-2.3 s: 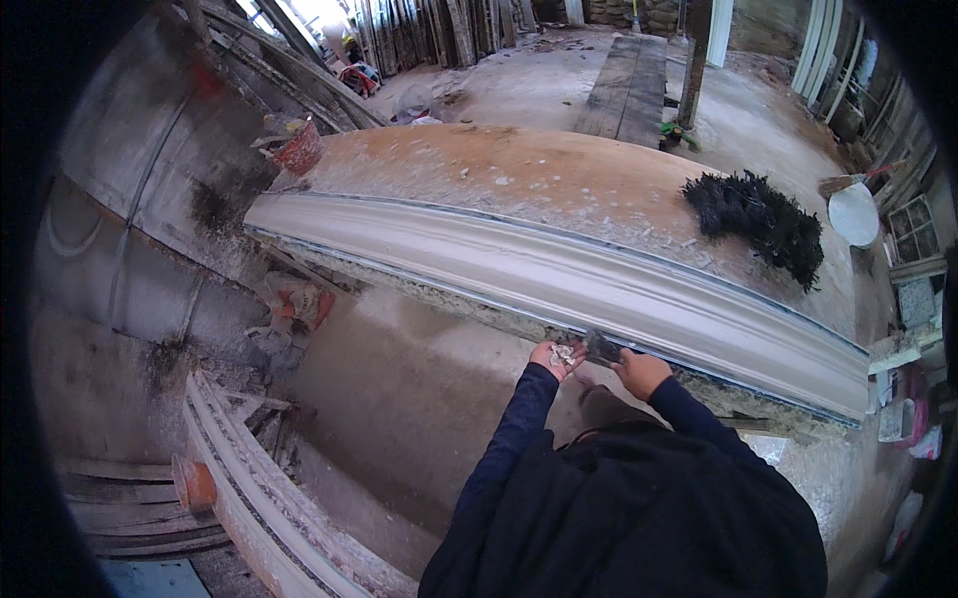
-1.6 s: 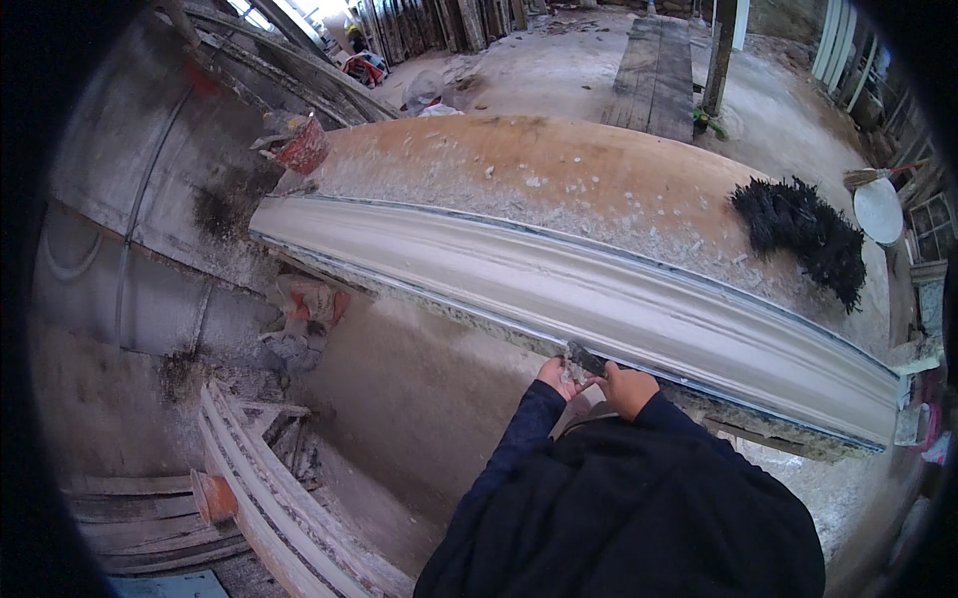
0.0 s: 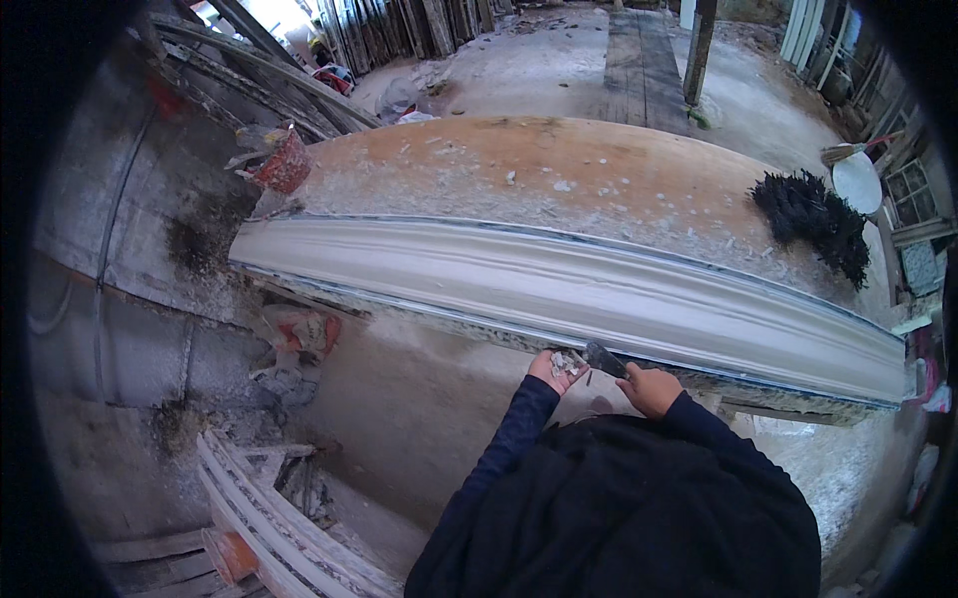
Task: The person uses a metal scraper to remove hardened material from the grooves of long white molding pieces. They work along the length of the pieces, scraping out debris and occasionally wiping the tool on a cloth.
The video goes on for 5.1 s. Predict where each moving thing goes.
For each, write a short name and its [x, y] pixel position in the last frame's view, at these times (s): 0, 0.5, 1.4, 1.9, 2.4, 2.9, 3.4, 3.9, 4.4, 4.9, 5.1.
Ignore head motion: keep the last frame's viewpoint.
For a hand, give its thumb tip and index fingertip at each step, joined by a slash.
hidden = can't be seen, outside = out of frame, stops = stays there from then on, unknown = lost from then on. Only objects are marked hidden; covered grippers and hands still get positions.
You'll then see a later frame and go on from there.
metal scraper with dark handle: [608, 362] [599, 352] [588, 355] [561, 342] [541, 335] [551, 335] [501, 325] [491, 324] [478, 322] [513, 331] [485, 327]
handful of white plaster scraps: [566, 365] [558, 355] [561, 357] [549, 354] [519, 343] [511, 343] [488, 339] [472, 332] [470, 327] [478, 327] [469, 329]
left hand: [558, 350]/[575, 347] [550, 340]/[567, 335] [553, 339]/[571, 334] [537, 336]/[554, 331] [508, 329]/[523, 324] [502, 330]/[522, 327] [478, 326]/[489, 323] [461, 321]/[471, 317] [459, 316]/[472, 312] [469, 312]/[482, 308] [462, 314]/[473, 310]
right hand: [621, 382]/[633, 375] [610, 374]/[623, 366] [606, 379]/[621, 371] [573, 361]/[588, 354] [550, 354]/[564, 346] [561, 353]/[577, 346] [510, 344]/[527, 337] [498, 341]/[514, 334] [485, 338]/[502, 331] [520, 350]/[536, 342] [495, 345]/[512, 339]

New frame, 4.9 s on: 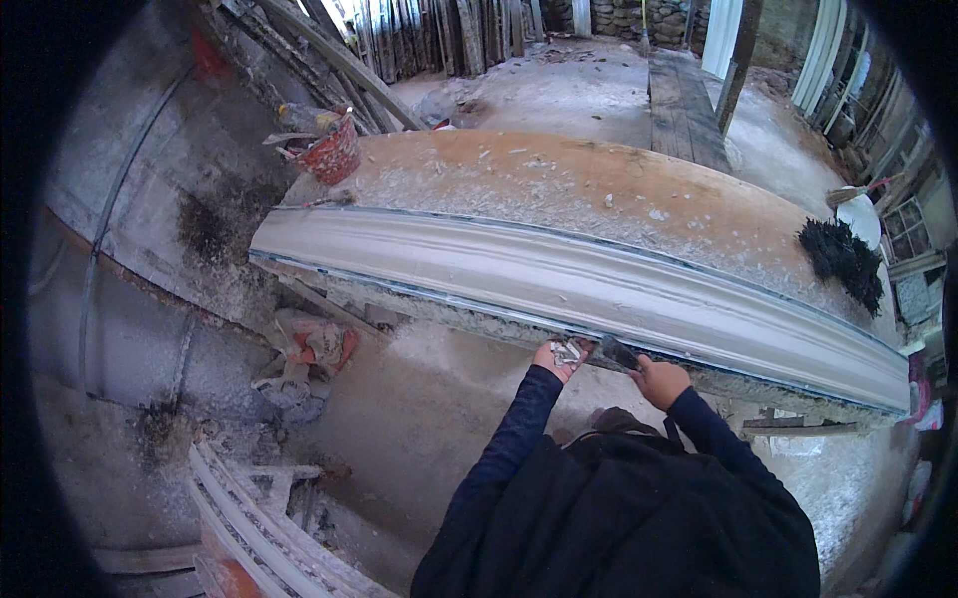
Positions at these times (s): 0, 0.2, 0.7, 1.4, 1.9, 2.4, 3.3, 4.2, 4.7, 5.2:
metal scraper with dark handle: [621, 356] [593, 351] [589, 351] [576, 342] [578, 341] [584, 349] [548, 339] [549, 337] [560, 342] [546, 338]
handful of white plaster scraps: [566, 353] [555, 354] [550, 359] [527, 355] [521, 357] [530, 357] [525, 353] [513, 352] stops
left hand: [556, 337]/[572, 333] [546, 339]/[561, 335] [543, 346]/[555, 340] [519, 343]/[533, 338] [512, 344]/[528, 338] [525, 341]/[542, 336] [515, 337]/[529, 333] [504, 338]/[517, 333] [510, 337]/[522, 332] [504, 340]/[516, 338]
right hand: [631, 374]/[643, 366] [606, 370]/[619, 364] [604, 369]/[617, 363] [587, 358]/[600, 353] [594, 364]/[605, 355] [603, 363]/[611, 365] [565, 351]/[576, 354] [561, 349]/[575, 350] [572, 357]/[585, 355] [557, 350]/[570, 352]

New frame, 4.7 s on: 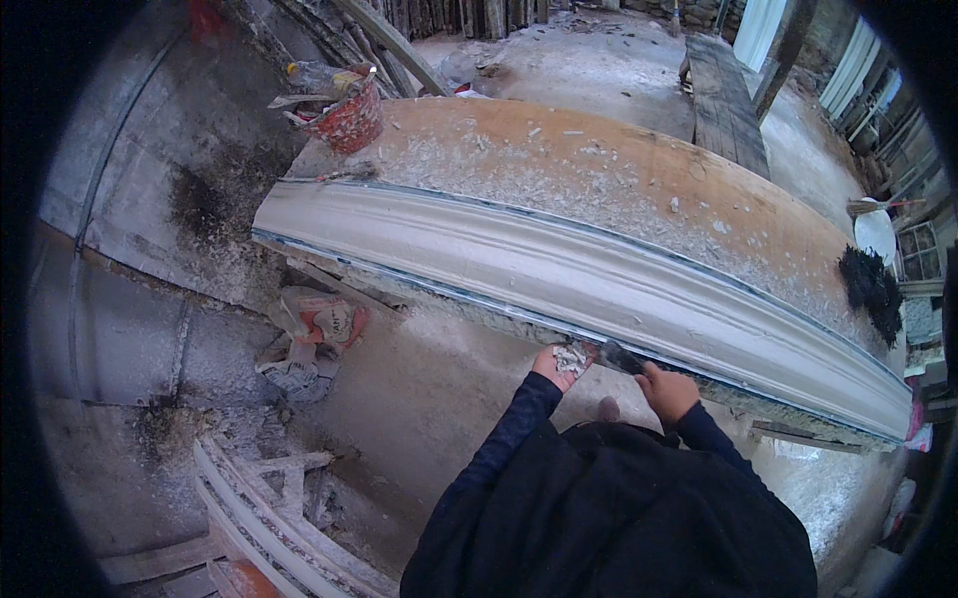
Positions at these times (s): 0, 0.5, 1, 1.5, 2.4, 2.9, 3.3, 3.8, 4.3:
metal scraper with dark handle: [624, 360] [610, 354] [595, 348] [572, 339] [543, 327] [521, 323] [494, 309] [480, 308] [597, 351]
handful of white plaster scraps: [569, 359] [563, 362] [543, 352] [516, 350] [510, 340] [508, 335] [489, 325] [474, 323] [504, 336]
left hand: [561, 343]/[575, 338] [554, 345]/[569, 345] [537, 337]/[558, 337] [508, 334]/[529, 333] [505, 324]/[526, 323] [498, 320]/[515, 317] [482, 312]/[497, 309] [466, 308]/[478, 305] [496, 321]/[520, 320]
right hand: [636, 378]/[648, 375] [622, 371]/[633, 370] [605, 362]/[616, 361] [586, 354]/[598, 356] [556, 345]/[570, 344] [537, 341]/[553, 341] [510, 328]/[527, 328] [490, 324]/[505, 323] [608, 370]/[623, 374]

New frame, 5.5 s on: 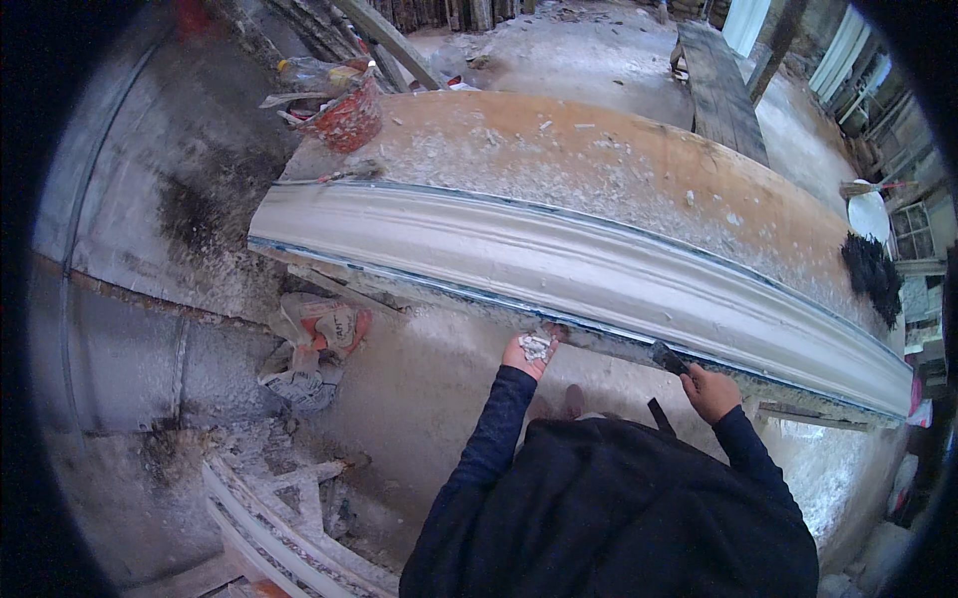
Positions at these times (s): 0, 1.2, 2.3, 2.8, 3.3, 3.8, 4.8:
metal scraper with dark handle: [669, 360] [568, 328] [580, 332] [528, 312] [484, 309] [430, 293] [424, 291]
handful of white plaster scraps: [534, 347] [519, 350] [508, 346] [476, 340] [434, 336] [411, 306] [395, 301]
left hand: [523, 332]/[539, 326] [507, 338]/[526, 329] [496, 337]/[515, 326] [465, 331]/[483, 320] [426, 323]/[445, 318] [405, 290]/[422, 287] [389, 287]/[404, 282]
right hand: [682, 377]/[694, 379] [591, 346]/[602, 346] [593, 347]/[604, 347] [542, 330]/[555, 330] [492, 325]/[507, 326] [437, 307]/[453, 309] [429, 304]/[446, 306]

